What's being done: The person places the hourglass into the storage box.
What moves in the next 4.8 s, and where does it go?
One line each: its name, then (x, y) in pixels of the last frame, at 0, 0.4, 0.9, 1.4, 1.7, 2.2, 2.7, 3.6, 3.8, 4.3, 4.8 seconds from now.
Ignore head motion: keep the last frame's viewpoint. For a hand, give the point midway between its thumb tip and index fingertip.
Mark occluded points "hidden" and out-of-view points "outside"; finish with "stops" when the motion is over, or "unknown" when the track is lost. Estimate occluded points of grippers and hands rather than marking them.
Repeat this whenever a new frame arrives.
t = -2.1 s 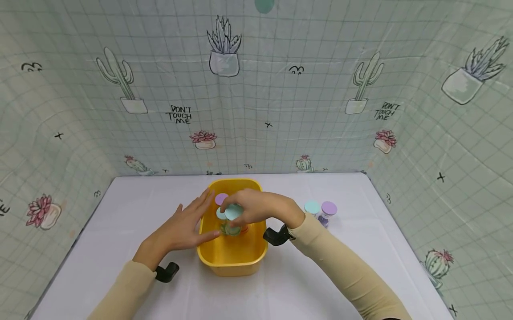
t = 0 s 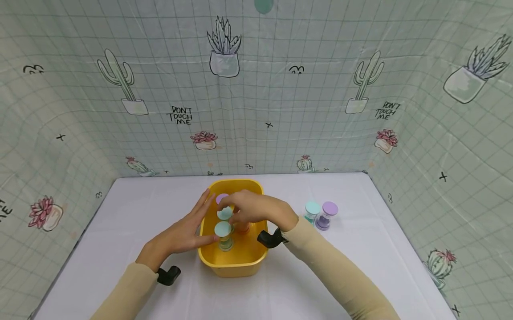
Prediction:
purple hourglass: (327, 215) (327, 215) (327, 215) (327, 215) (327, 215) (327, 215) (324, 213) (337, 201) (334, 196) (298, 189) (255, 204)
right hand: (228, 217) (255, 203) (307, 200) (331, 208) (332, 207) (326, 208) (326, 208) (339, 198) (336, 192) (298, 189) (253, 202)

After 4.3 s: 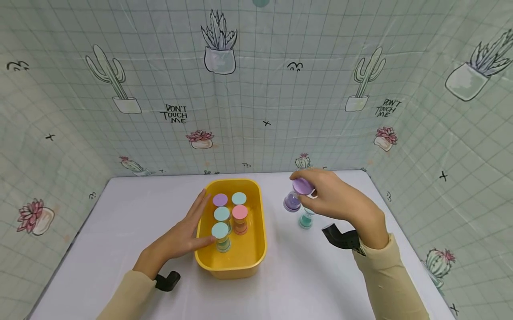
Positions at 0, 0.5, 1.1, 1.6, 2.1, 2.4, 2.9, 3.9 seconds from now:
purple hourglass: (297, 195) (252, 209) (241, 230) (239, 237) stops
right hand: (297, 190) (250, 203) (239, 228) (241, 234) (239, 236) (240, 235) (238, 233) (257, 198)

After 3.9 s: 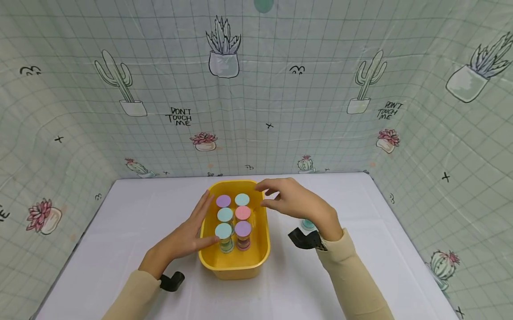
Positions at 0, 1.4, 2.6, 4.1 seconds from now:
mint green hourglass: (309, 223) (312, 216) (292, 202) (236, 225)
right hand: (260, 198) (309, 207) (292, 198) (235, 223)

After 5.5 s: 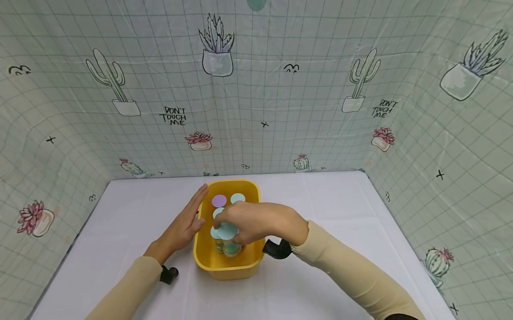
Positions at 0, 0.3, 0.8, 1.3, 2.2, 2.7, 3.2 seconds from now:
mint green hourglass: (229, 240) (229, 245) (225, 250) (223, 253) (220, 258) stops
right hand: (228, 237) (228, 241) (225, 245) (221, 252) (221, 256) stops

